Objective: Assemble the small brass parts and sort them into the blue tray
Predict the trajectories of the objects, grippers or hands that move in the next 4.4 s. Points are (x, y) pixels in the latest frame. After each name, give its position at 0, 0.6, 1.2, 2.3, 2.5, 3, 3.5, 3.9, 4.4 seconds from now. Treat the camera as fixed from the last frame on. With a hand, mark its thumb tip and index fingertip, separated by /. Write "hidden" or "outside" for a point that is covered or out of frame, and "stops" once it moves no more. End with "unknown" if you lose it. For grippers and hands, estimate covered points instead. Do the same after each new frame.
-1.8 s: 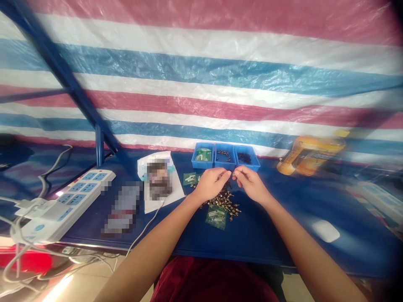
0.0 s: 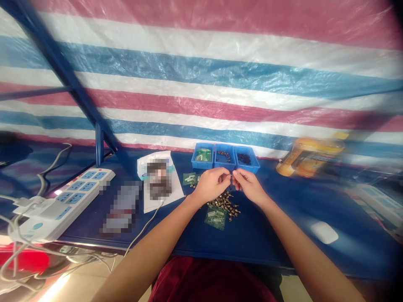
right hand: (235, 172)/(235, 182) (232, 175)/(233, 181) (229, 178)/(228, 179) (229, 177)/(230, 181) stops

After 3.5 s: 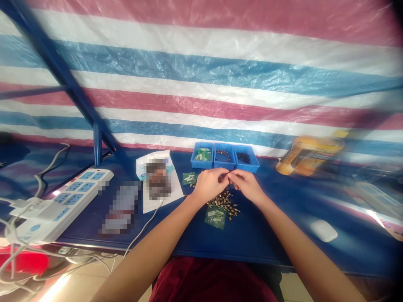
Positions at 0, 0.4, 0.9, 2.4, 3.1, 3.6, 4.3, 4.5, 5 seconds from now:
left hand: (225, 178)/(230, 173) (226, 178)/(229, 175) (227, 179)/(229, 177) (226, 180)/(228, 181) (225, 181)/(225, 182) (227, 177)/(227, 179) (228, 176)/(229, 177) (229, 176)/(230, 178) (229, 175)/(230, 169)

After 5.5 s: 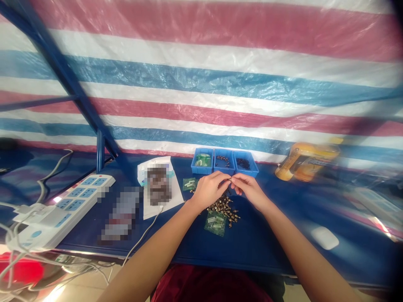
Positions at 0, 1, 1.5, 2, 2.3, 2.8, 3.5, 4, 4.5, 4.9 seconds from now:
small brass and black part: hidden hidden hidden (232, 177) (231, 178) (232, 181) (241, 175) hidden hidden hidden
right hand: (232, 179)/(232, 185) (236, 183)/(229, 177) (237, 181)/(234, 182) (234, 177)/(233, 178) (232, 177)/(234, 184) (232, 177)/(237, 187) (242, 169)/(242, 176) (233, 183)/(227, 179) (234, 181)/(232, 182) (237, 178)/(232, 175)

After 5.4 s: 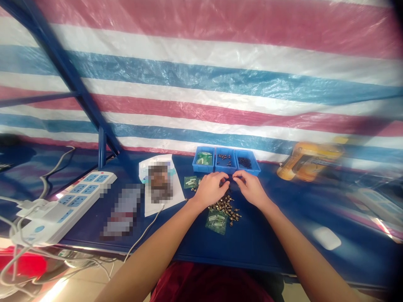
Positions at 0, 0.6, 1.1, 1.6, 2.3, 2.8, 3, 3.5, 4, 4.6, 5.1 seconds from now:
small brass and black part: (233, 177) (230, 178) (231, 177) (232, 175) (238, 174) (245, 170) (241, 164) hidden hidden hidden hidden
left hand: (229, 182)/(230, 180) (230, 181)/(232, 183) (230, 182)/(231, 182) (231, 179)/(233, 177) (228, 175)/(230, 178) (223, 174)/(225, 175) (221, 174)/(224, 176) (223, 176)/(226, 178) (224, 177)/(227, 179) (220, 180)/(224, 179) (224, 182)/(226, 180)
right hand: (235, 178)/(233, 178) (233, 178)/(235, 184) (232, 178)/(235, 184) (233, 178)/(234, 177) (240, 170)/(243, 180) (245, 170)/(246, 172) (241, 165)/(239, 164) (229, 157)/(231, 153) (233, 152)/(236, 154) (235, 186)/(231, 185) (234, 190)/(227, 189)

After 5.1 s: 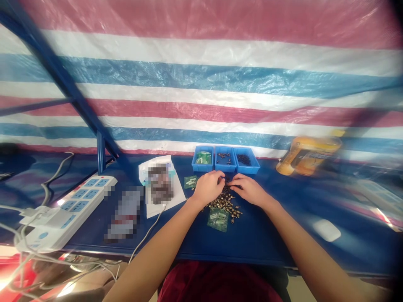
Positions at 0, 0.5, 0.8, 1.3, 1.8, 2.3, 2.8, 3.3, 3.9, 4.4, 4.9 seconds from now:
small brass and black part: hidden hidden (230, 179) (231, 176) (235, 173) hidden hidden hidden hidden hidden hidden
left hand: (223, 180)/(225, 178) (224, 180)/(225, 179) (228, 179)/(230, 182) (227, 179)/(230, 180) (225, 175)/(226, 175) (224, 176)/(226, 178) (223, 181)/(224, 180) (223, 183)/(225, 187) stops
right hand: (233, 187)/(227, 187) (232, 186)/(229, 187) (233, 183)/(230, 184) (234, 176)/(233, 180) (238, 173)/(236, 174) (251, 164)/(249, 167) (234, 179)/(232, 179) (230, 185)/(227, 185) (236, 184)/(230, 184) (236, 182)/(232, 183) (237, 178)/(233, 177)

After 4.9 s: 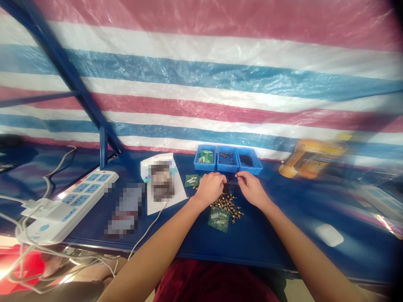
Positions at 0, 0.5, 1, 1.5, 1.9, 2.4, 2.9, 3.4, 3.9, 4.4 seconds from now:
left hand: (220, 182)/(226, 185) (222, 182)/(227, 184) (224, 182)/(227, 182) (175, 183)/(166, 173) (174, 187)/(168, 177) (175, 188)/(169, 179) (179, 187)/(170, 177) (177, 186)/(165, 173) (159, 205)/(154, 198) (159, 203)/(154, 197)
right hand: (240, 179)/(236, 178) (235, 180)/(243, 188) stops

